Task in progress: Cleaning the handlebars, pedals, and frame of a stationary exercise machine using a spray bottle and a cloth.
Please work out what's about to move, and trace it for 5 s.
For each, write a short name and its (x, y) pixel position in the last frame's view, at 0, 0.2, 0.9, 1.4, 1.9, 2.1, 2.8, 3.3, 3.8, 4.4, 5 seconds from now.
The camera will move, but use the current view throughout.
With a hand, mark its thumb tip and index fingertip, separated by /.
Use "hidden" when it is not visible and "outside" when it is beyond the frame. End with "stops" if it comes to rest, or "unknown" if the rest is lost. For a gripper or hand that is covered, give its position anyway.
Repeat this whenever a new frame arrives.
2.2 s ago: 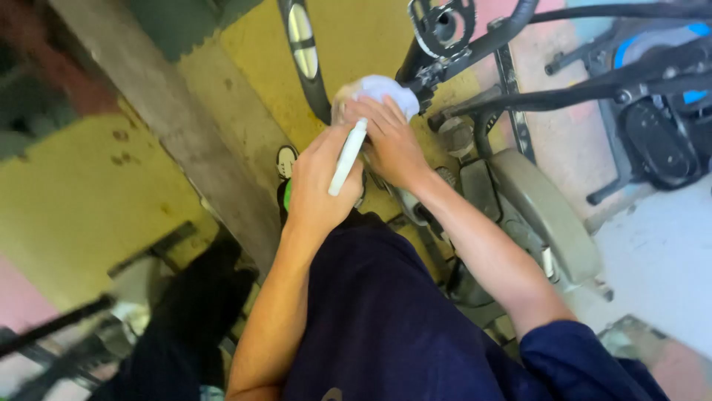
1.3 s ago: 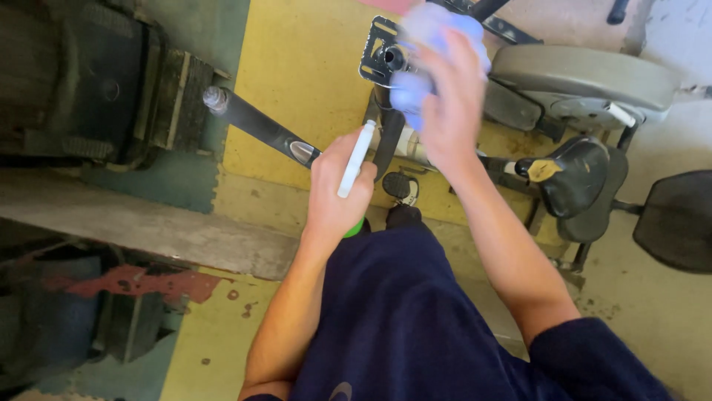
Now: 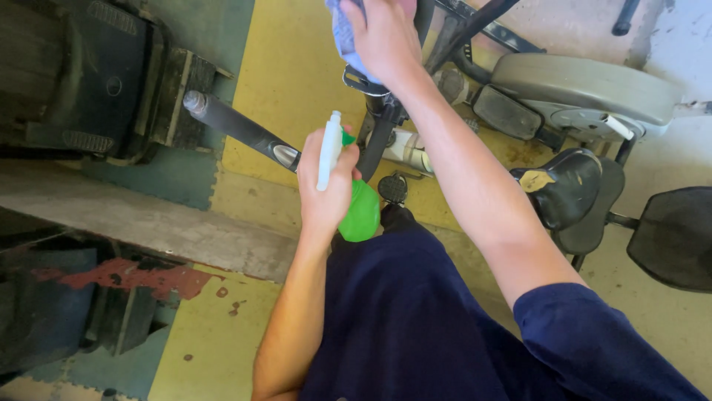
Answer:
green spray bottle with white nozzle: (349, 189) (347, 193) (334, 197) (333, 201) (335, 205) (343, 195) (349, 202) (377, 185) (399, 179) (400, 169) (398, 175)
light blue cleaning cloth: (347, 33) (368, 49) (344, 71) (383, 106) (373, 95) (380, 98) (391, 105) (409, 115) (414, 95) (416, 85) (414, 101)
left hand: (350, 149)/(349, 134) (352, 156)/(352, 140) (344, 167)/(347, 148) (345, 169)/(348, 153) (340, 174)/(340, 154) (348, 165)/(344, 142) (355, 170)/(352, 150) (384, 151)/(382, 138) (407, 149)/(400, 135) (408, 141)/(403, 128) (402, 142)/(394, 130)
right hand: (349, 8)/outside (345, 59)/(346, 28) (335, 53)/(342, 20) (394, 99)/(387, 72) (354, 134)/(346, 127) (360, 126)/(363, 121) (384, 137)/(368, 121) (427, 95)/(413, 94) (428, 65)/(419, 66) (413, 115)/(402, 105) (403, 135)/(399, 124)

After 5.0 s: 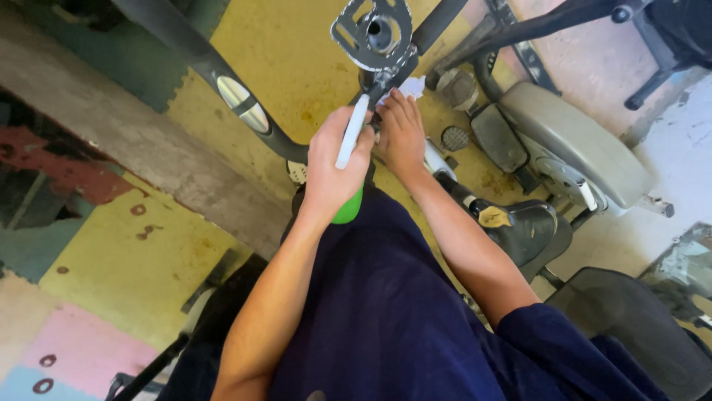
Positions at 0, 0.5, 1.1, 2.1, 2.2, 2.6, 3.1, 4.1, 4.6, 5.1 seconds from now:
green spray bottle with white nozzle: (349, 165) (321, 188) (127, 154) outside (4, 80) (1, 74) (11, 67) (238, 105) (350, 92) (361, 89)
light blue cleaning cloth: (407, 89) (418, 92) (324, 106) (236, 121) (224, 101) (144, 44) (142, 35) (464, 69) outside outside
left hand: (367, 130)/(365, 113) (338, 146)/(337, 134) (156, 133)/(180, 114) (24, 60)/(54, 34) (30, 62)/(59, 36) (30, 60)/(57, 32) (41, 59)/(63, 26) (273, 30)/(301, 40) (399, 9)/(396, 35) outside/(404, 21)
right hand: (381, 121)/(382, 107) (431, 85)/(428, 81) (284, 138)/(289, 128) (241, 134)/(252, 94) (231, 122)/(238, 82) (150, 47)/outside (153, 21)/outside (482, 81)/(496, 62) outside outside

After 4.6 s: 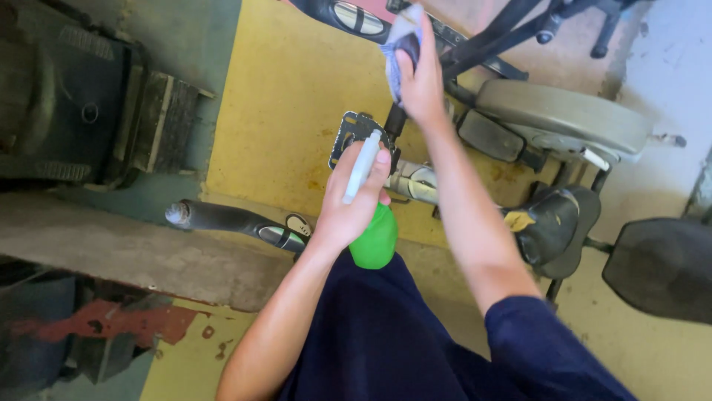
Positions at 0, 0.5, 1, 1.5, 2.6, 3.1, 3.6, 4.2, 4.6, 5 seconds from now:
green spray bottle with white nozzle: (370, 214) (377, 207) (369, 207) (364, 210) (341, 212) (343, 202) (345, 199) (349, 199) (340, 206) (294, 268)
light blue cleaning cloth: (402, 53) (408, 79) (395, 52) (294, 6) (322, 18) (328, 16) (398, 111) (401, 103) (403, 165) (379, 188)
left hand: (385, 151)/(386, 157) (378, 137)/(388, 146) (379, 136)/(387, 146) (371, 141)/(382, 145) (331, 134)/(350, 137) (333, 128)/(350, 133) (354, 125)/(365, 131) (355, 131)/(363, 132) (337, 148)/(347, 145) (283, 217)/(304, 206)
right hand: (408, 52)/(437, 14) (402, 69)/(408, 53) (393, 51)/(398, 16) (290, 8)/outside (321, 27)/outside (323, 31)/outside (396, 108)/(395, 105) (390, 106)/(397, 96) (399, 166)/(405, 146) (371, 207)/(355, 194)

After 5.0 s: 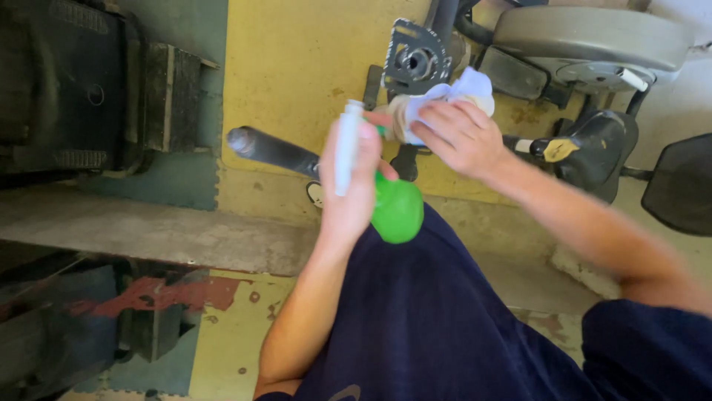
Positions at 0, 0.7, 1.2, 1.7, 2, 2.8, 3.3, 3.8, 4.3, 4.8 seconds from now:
green spray bottle with white nozzle: (382, 187) (328, 230) (324, 229) (333, 223) (337, 221) (356, 215) (358, 214) (345, 217) (325, 217) (230, 203)
light blue cleaning cloth: (447, 102) (404, 56) (396, 75) (391, 70) (404, 101) (419, 106) (423, 103) (415, 105) (402, 127) (355, 148)
left hand: (369, 126)/(381, 120) (349, 184)/(357, 180) (346, 186)/(353, 180) (355, 192)/(358, 179) (360, 187)/(363, 175) (383, 186)/(387, 172) (388, 184)/(391, 170) (370, 184)/(374, 174) (354, 177)/(348, 168) (252, 166)/(233, 137)
right hand: (436, 129)/(423, 112) (390, 87)/(397, 73) (386, 114)/(383, 79) (385, 119)/(390, 108) (408, 122)/(394, 95) (417, 105)/(423, 105) (412, 121)/(422, 102) (395, 132)/(404, 110) (410, 124)/(415, 120) (359, 143)/(359, 137)

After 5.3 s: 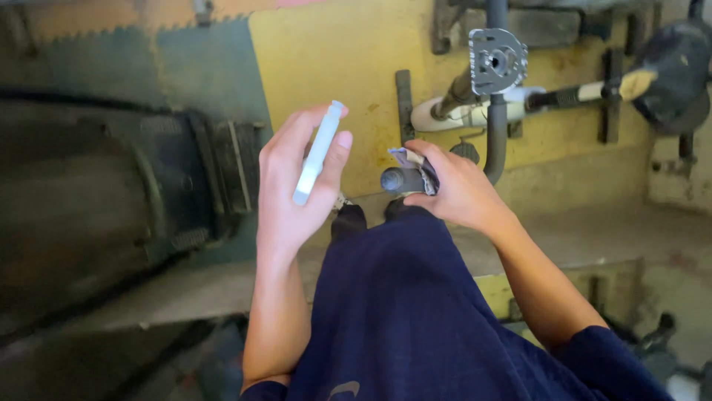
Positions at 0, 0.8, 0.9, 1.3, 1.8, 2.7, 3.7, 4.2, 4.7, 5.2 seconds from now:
green spray bottle with white nozzle: (318, 156) (351, 31) (347, 12) outside (389, 7) (395, 144) (300, 107) outside outside outside
light blue cleaning cloth: (414, 167) (444, 143) (445, 147) (445, 154) (469, 177) (476, 270) (504, 256) (488, 91) outside outside
silver exercise bike with black handlebars: (478, 109) (478, 109) (478, 109) (465, 106) (468, 115) (465, 164) (467, 136) stops
left hand: (345, 134)/(339, 110) outside outside outside outside (421, 152)/(435, 110) (319, 128)/(354, 112) outside outside outside
right hand: (404, 207)/(407, 145) (402, 162)/(426, 143) (405, 161)/(423, 150) (402, 164)/(414, 157) (424, 200)/(435, 186) (432, 290)/(454, 280) (504, 302)/(504, 262) (515, 137)/(494, 91) outside outside

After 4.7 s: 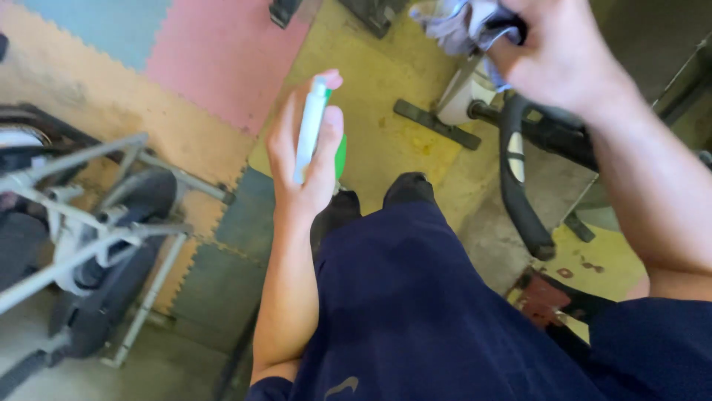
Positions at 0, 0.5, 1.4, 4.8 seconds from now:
green spray bottle with white nozzle: (319, 139) outside outside outside
light blue cleaning cloth: (467, 30) outside outside outside
left hand: (335, 108)/(332, 82) outside outside outside
right hand: (502, 43)/(473, 24) outside outside outside

